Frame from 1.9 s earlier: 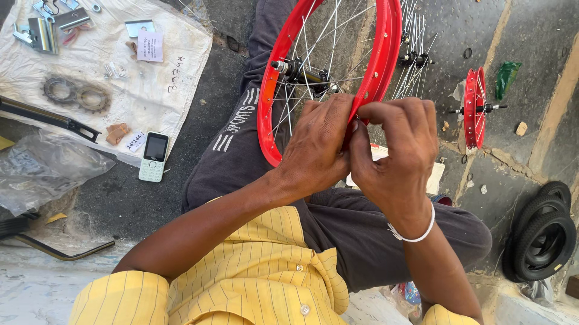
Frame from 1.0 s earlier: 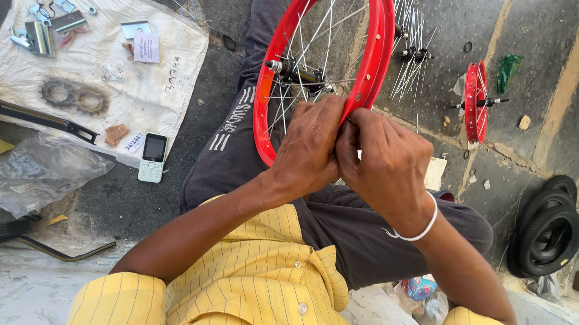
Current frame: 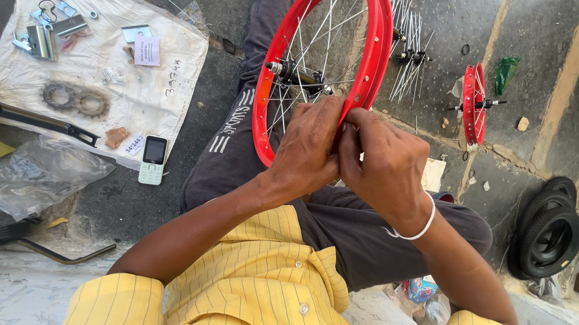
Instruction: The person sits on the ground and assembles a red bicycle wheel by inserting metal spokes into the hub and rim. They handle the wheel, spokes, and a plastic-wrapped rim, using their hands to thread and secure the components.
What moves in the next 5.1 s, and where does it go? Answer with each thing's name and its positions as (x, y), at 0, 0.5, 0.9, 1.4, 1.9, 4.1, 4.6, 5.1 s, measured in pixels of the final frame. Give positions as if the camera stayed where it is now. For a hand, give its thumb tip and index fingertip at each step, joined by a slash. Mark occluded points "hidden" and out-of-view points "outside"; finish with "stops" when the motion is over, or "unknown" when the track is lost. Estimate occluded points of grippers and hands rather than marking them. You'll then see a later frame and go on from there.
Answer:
red spoked bicycle wheel: (322, 72) (322, 76) (323, 74) (323, 75) (329, 72) (301, 53) (276, 49) (293, 54)
left hand: (343, 137)/(349, 112) (346, 138)/(352, 108) (342, 138)/(351, 111) (340, 146)/(349, 113) (332, 146)/(347, 105) (220, 51)/(230, 44) (192, 111)/(197, 106) (222, 104)/(224, 70)

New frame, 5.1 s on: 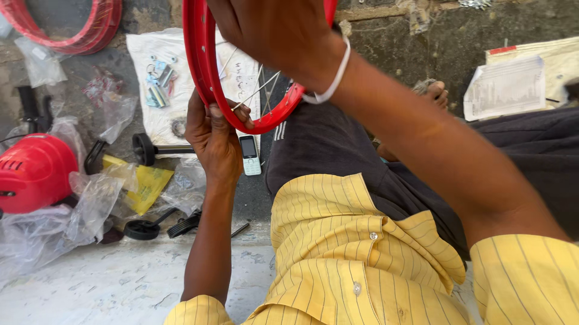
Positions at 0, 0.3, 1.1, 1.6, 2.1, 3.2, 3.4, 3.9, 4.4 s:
red spoked bicycle wheel: (258, 27) (290, 21) (282, 18) (274, 15) (262, 18) (306, 44) (299, 44) (289, 46) (280, 50)
left hand: (215, 111)/(209, 81) (233, 97)/(228, 69) (228, 101)/(223, 69) (208, 95)/(217, 70) (197, 88)/(203, 64) (229, 88)/(221, 60) (227, 85)/(219, 57) (217, 105)/(212, 79) (211, 48)/(221, 33)
right hand: (210, 4)/(227, 4) (267, 84)/(272, 87) (253, 95)/(255, 92) (248, 87)/(248, 78) (243, 59)/(250, 61) (257, 126)/(259, 123) (255, 124)/(254, 117) (345, 28)/(338, 23) unknown

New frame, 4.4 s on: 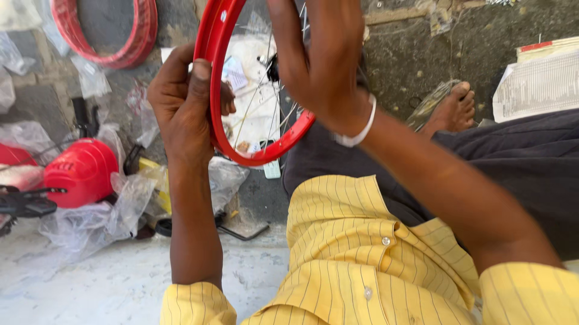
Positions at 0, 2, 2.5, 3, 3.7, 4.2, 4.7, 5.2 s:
red spoked bicycle wheel: (267, 63) outside outside outside hidden hidden outside outside
pair of bare red rims: (104, 20) (104, 20) (104, 20) (104, 20) (104, 20) (51, 26) outside outside
clear plastic rim wrapping: (122, 57) (122, 57) (122, 57) (122, 57) (122, 57) (133, 81) outside outside
left hand: (200, 68)/(212, 51) (224, 82)/(216, 54) unknown

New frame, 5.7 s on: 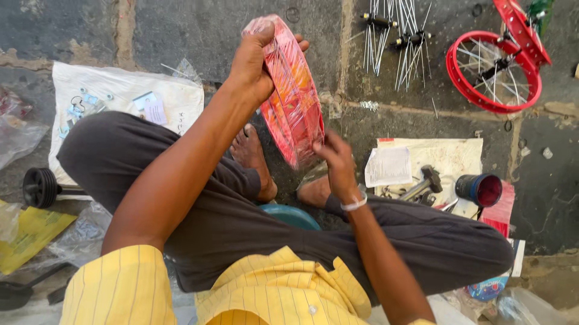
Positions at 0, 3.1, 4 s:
pair of bare red rims: (289, 92) hidden (275, 64)
clear plastic rim wrapping: (294, 117) (289, 126) (283, 189)
right hand: (317, 140)/(313, 126) (295, 154)/(303, 156) (290, 181)/(298, 183)

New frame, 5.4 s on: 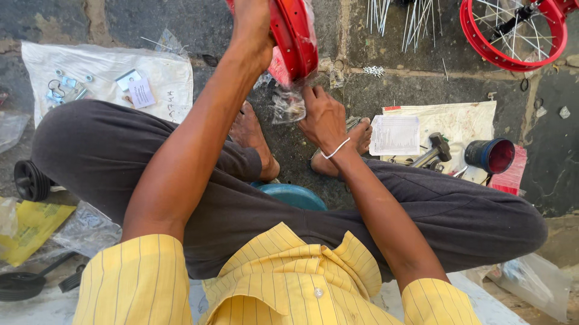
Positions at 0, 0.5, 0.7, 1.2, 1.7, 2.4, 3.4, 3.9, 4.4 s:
pair of bare red rims: (288, 34) (283, 40) (287, 45) (273, 39) (292, 53) (302, 55) (294, 26) (283, 49) (286, 48)
clear plastic rim wrapping: (289, 101) (279, 103) (276, 108) (272, 91) (297, 123) (333, 87) (300, 86) (294, 114) (292, 109)
left hand: outside outside outside outside outside/(306, 9) (310, 18)/(302, 10) outside outside/(287, 2) outside
right hand: (305, 111)/(305, 93) (285, 107)/(287, 67) (287, 118)/(292, 105) (280, 94)/(280, 66) (306, 135)/(308, 125) (307, 83)/(309, 86) (291, 83)/(300, 77) (295, 115)/(305, 110) (298, 122)/(289, 97)

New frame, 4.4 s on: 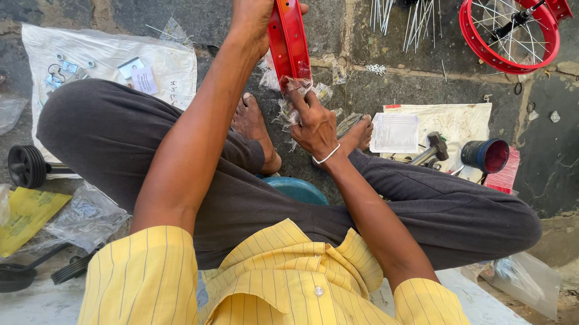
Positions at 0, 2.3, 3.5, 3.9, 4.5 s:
pair of bare red rims: (288, 41) (285, 6) hidden hidden (267, 46)
clear plastic rim wrapping: (293, 104) (268, 76) (270, 83) (330, 127) (344, 84)
right hand: (299, 117)/(290, 91) (284, 76)/(286, 63) (287, 94)/(292, 81) (326, 119)/(332, 118) (352, 65)/(347, 66)

